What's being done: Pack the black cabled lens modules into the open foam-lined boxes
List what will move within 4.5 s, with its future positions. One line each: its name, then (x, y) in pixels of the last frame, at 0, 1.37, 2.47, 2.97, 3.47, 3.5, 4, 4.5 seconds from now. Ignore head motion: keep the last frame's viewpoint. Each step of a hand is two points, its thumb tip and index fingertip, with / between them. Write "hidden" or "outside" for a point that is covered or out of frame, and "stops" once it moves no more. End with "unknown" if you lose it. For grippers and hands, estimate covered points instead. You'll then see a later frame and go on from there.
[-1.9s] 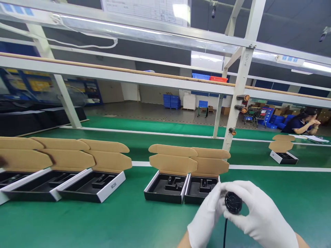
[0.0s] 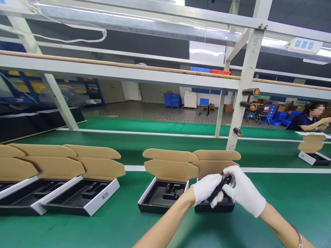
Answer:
black cabled lens module: (222, 185) (244, 152) (285, 160) (285, 160) hidden hidden hidden hidden
black cabled lens module: hidden hidden hidden hidden (227, 206) (223, 204) (215, 203) (246, 242)
open foam-lined box: (215, 183) (243, 147) (289, 151) stops
small black and orange cap: hidden hidden hidden hidden (240, 133) (240, 133) (241, 185) (238, 195)
right hand: (229, 186)/(223, 175) (242, 156)/(244, 154) unknown

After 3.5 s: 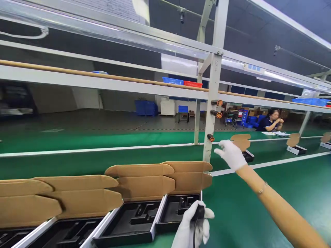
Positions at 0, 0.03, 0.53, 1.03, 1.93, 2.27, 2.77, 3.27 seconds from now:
black cabled lens module: (199, 212) (196, 211) (188, 212) (215, 241) (210, 223) (195, 198) (186, 215) (198, 199)
open foam-lined box: (184, 196) (184, 196) (184, 196) (184, 196) (184, 196) (184, 196) (184, 196) (196, 194)
small black and orange cap: (212, 138) (212, 138) (210, 187) (207, 198) (199, 222) hidden hidden hidden
left hand: (198, 199)/(203, 209) (194, 198)/(199, 210) (187, 193)/(195, 205) (206, 223)/(212, 212) (188, 246)/outside unknown
right hand: (216, 152)/(219, 151) (214, 146)/(217, 143) (204, 190)/(204, 184) (216, 244)/(207, 232) (211, 231)/(207, 206) (200, 200)/(197, 193) (193, 238)/(185, 205) (203, 195)/(198, 186)

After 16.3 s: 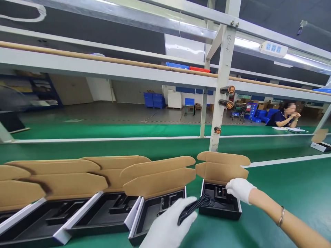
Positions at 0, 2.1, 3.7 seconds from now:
black cabled lens module: (222, 192) (244, 147) (285, 154)
open foam-lined box: (221, 186) (237, 144) (295, 146)
right hand: (231, 191)/(229, 191) (242, 156)/(243, 153) outside

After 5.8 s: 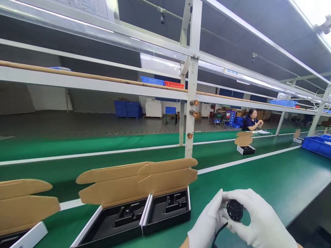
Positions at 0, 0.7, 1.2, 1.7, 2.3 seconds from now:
black cabled lens module: (234, 209) (231, 216) (186, 190) (158, 204) (178, 193)
left hand: (222, 191)/(237, 195) (214, 197)/(225, 212) unknown
right hand: (234, 217)/(225, 198) (238, 226)/(227, 208) (191, 193)/(186, 187) (156, 220)/(154, 197) (180, 195)/(175, 191)

